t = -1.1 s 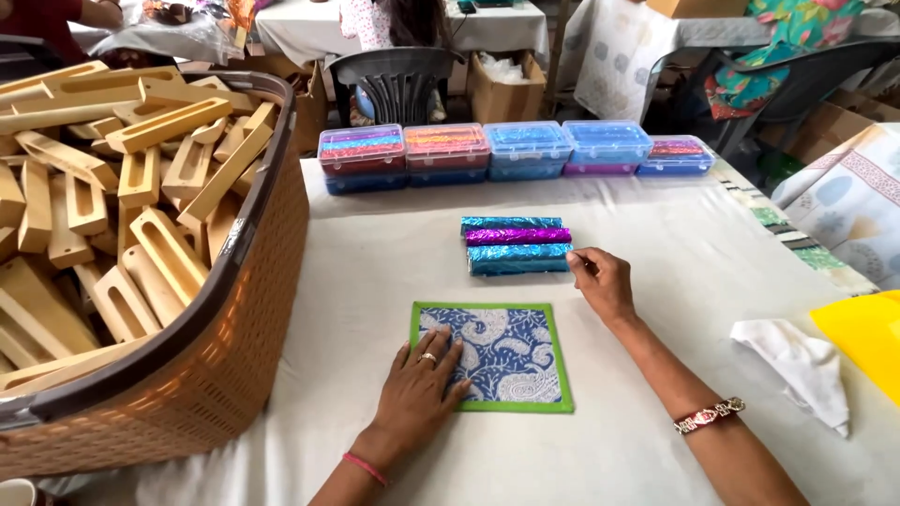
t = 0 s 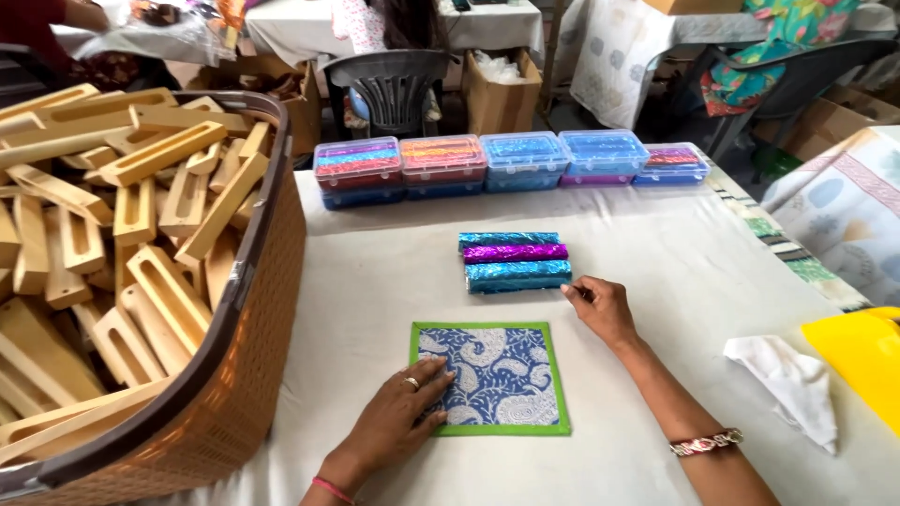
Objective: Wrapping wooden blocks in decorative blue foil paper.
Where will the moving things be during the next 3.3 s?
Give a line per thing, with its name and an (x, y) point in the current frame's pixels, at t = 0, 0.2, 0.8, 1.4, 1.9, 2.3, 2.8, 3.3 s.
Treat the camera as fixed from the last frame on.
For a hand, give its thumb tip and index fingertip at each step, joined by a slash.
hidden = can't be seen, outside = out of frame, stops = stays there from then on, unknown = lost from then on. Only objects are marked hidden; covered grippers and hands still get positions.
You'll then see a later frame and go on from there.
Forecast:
white cloth rag: (787, 382) (787, 382) (787, 382) (770, 358) (775, 358) (790, 357) stops
left hand: (445, 414)/(449, 374) (442, 415)/(445, 374) (435, 415)/(442, 376) (430, 410)/(435, 372) (429, 412)/(435, 372) (432, 419)/(437, 378) (428, 407)/(433, 368) (418, 401)/(426, 365)
right hand: (563, 288)/(572, 294) (570, 286)/(576, 296) (570, 302)/(573, 302) (733, 371)/(761, 337) (741, 371)/(762, 340) (710, 427)/(723, 396) (662, 487)/(674, 447) outside

